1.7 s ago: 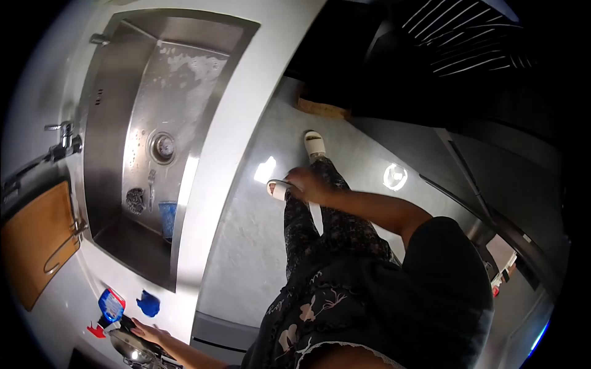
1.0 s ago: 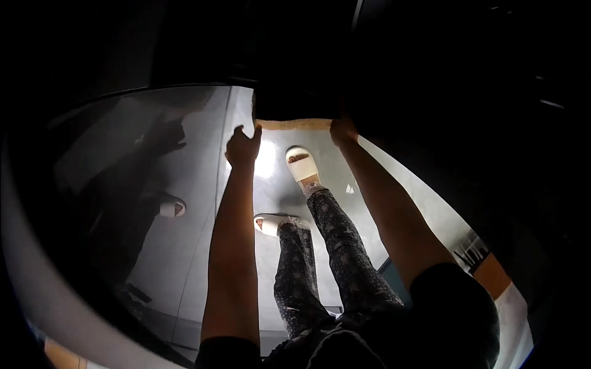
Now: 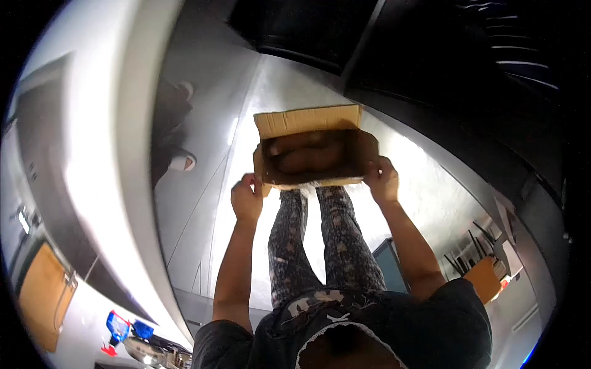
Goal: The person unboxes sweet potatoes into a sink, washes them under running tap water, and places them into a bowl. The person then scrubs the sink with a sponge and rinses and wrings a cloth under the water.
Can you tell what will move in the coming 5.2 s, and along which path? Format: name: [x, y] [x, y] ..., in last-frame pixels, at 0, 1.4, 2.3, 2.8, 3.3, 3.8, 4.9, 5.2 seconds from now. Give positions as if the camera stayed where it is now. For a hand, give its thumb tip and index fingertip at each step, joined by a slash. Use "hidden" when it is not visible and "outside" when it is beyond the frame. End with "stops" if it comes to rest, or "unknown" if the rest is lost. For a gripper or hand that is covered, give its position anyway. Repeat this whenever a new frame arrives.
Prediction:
brown cardboard box: [314, 152] [49, 336] [51, 292] [34, 274] [44, 302] hidden hidden hidden
straight tapered sweet potato: [297, 142] [59, 208] [64, 294] [107, 240] [112, 220] stops
curved mottled sweet potato: [309, 160] [309, 160] [309, 160] [309, 160] [144, 52] [105, 69] [140, 187] [110, 217]
left hand: [257, 179]/[255, 179] [81, 256]/[75, 242] [76, 335]/[78, 308] [112, 252]/[125, 246] [52, 258]/[45, 224] [36, 298]/[19, 254] [110, 233]/[113, 221] [99, 264]/[95, 250]

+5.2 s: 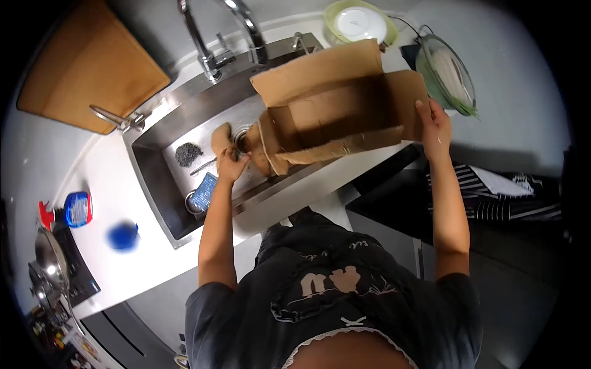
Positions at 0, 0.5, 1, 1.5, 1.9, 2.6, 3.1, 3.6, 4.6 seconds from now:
brown cardboard box: [334, 113] [374, 106] [384, 122] [410, 131] [407, 141] [406, 324] [379, 361] [386, 351] [402, 303]
left hand: [250, 155]/[232, 145] [208, 185]/[203, 172] [184, 208]/[179, 197] [181, 211]/[178, 199] [208, 231]/[199, 218] [267, 185]/[255, 165] [378, 270]/[370, 256] [373, 284]/[367, 277] [367, 315]/[364, 312]
right hand: [419, 101]/[414, 98] [453, 134]/[447, 126] [462, 154]/[456, 149] [470, 169]/[466, 163] [466, 186]/[461, 178] [407, 362]/[406, 358] outside [377, 363]/[375, 362] [393, 311]/[390, 310]

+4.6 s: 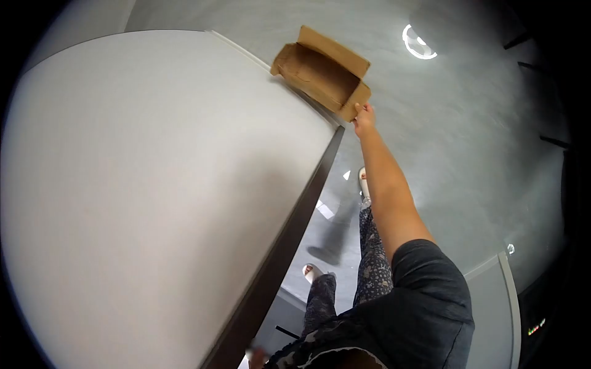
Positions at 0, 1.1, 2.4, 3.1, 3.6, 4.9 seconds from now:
left hand: [263, 345]/[262, 343] outside outside/[223, 364] [200, 357]/[199, 355] [208, 359]/[211, 354] [205, 346]/[207, 344]
right hand: [352, 102]/[357, 100] [319, 314]/[322, 312] [194, 357]/[198, 359] [197, 358]/[196, 359] [210, 351]/[213, 347] [208, 360]/[203, 355]

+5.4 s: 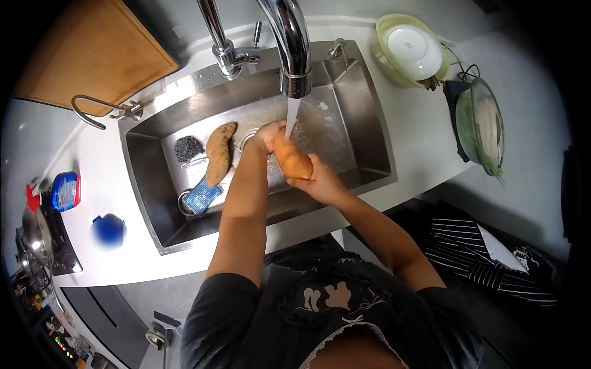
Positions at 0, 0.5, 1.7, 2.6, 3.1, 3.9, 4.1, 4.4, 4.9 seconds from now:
straight tapered sweet potato: [292, 155] [275, 134] [295, 148] [299, 160] [288, 164] [274, 136] [276, 154] [265, 154] [271, 152]
left hand: [288, 122]/[294, 124] [279, 135]/[263, 132] [286, 131]/[278, 133] [279, 121]/[287, 119] [279, 128]/[281, 129] [275, 142]/[263, 138] [275, 159]/[262, 147] [269, 155]/[257, 145] [248, 134]/[249, 142]
right hand: [290, 176]/[301, 161] [282, 128]/[273, 134] [288, 169]/[299, 135] [304, 185]/[309, 148] [293, 185]/[303, 148] [274, 122]/[272, 128] [267, 119]/[265, 128] [266, 130]/[263, 137] [298, 131]/[297, 138]

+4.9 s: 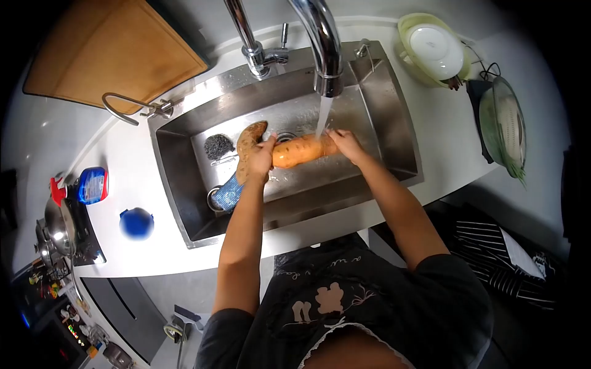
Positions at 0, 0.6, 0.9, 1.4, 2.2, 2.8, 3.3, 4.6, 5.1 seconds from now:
straight tapered sweet potato: [303, 149] [310, 136] [325, 155] [323, 156] [308, 132] [299, 141] [312, 152] [309, 146] [309, 137]
left hand: [279, 133]/[280, 140] [322, 136]/[304, 130] [311, 118]/[310, 122] [310, 116]/[315, 121] [315, 145]/[296, 137] [301, 152]/[284, 142] [291, 148]/[288, 153] [288, 119]/[299, 119] [297, 166]/[290, 150]
right hand: [327, 130]/[326, 137] [324, 164]/[330, 137] [341, 178]/[338, 145] [337, 181]/[339, 150] [319, 126]/[307, 132] [301, 128]/[303, 135] [328, 129]/[321, 134] [317, 131]/[310, 134] [312, 124]/[309, 129]

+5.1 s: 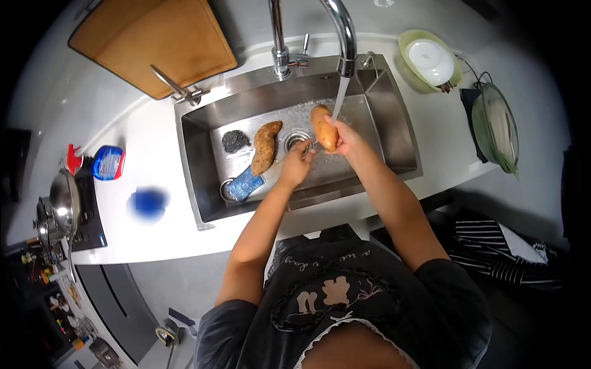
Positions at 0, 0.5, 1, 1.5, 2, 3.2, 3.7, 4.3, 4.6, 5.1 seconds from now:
straight tapered sweet potato: [323, 127] [346, 150] [481, 125] [512, 134] hidden hidden hidden hidden hidden hidden
curved mottled sweet potato: [264, 148] [266, 143] [263, 145] [262, 149] [264, 143] [332, 167] [333, 163] [333, 154] [326, 140] [318, 140]
left hand: [312, 151]/[306, 139] [270, 160]/[263, 154] [261, 163]/[247, 157] [260, 171]/[239, 168] [278, 160]/[250, 150] [331, 132]/[323, 124] [331, 126]/[328, 133] [326, 110]/[332, 118] [326, 122]/[316, 124] [314, 124]/[310, 131]
right hand: [327, 115]/[323, 122] [350, 155]/[357, 153] [484, 139]/[487, 130] [513, 126]/[513, 134] [524, 132]/[525, 129] [333, 147]/[325, 154] [336, 149]/[339, 148] [340, 141]/[335, 145] [330, 123]/[324, 131] [320, 131]/[321, 134]

